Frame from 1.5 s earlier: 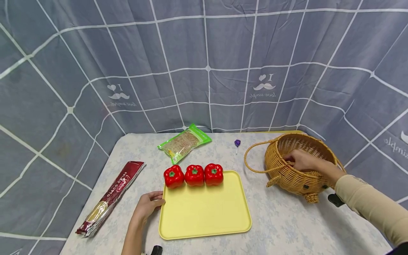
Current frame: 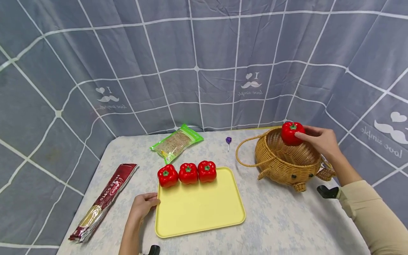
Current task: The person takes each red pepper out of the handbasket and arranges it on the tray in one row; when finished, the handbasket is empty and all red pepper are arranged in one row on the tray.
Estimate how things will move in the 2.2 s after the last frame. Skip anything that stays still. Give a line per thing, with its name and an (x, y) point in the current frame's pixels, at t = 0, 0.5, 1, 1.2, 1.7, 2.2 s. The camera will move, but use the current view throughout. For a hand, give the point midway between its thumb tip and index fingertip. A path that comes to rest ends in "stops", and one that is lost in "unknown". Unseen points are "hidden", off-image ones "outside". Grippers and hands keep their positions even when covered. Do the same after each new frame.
red bell pepper: (292, 133) (275, 132) (240, 154) (232, 162) (225, 169) hidden
right hand: (298, 131) (281, 130) (247, 153) (238, 161) (229, 167) unknown

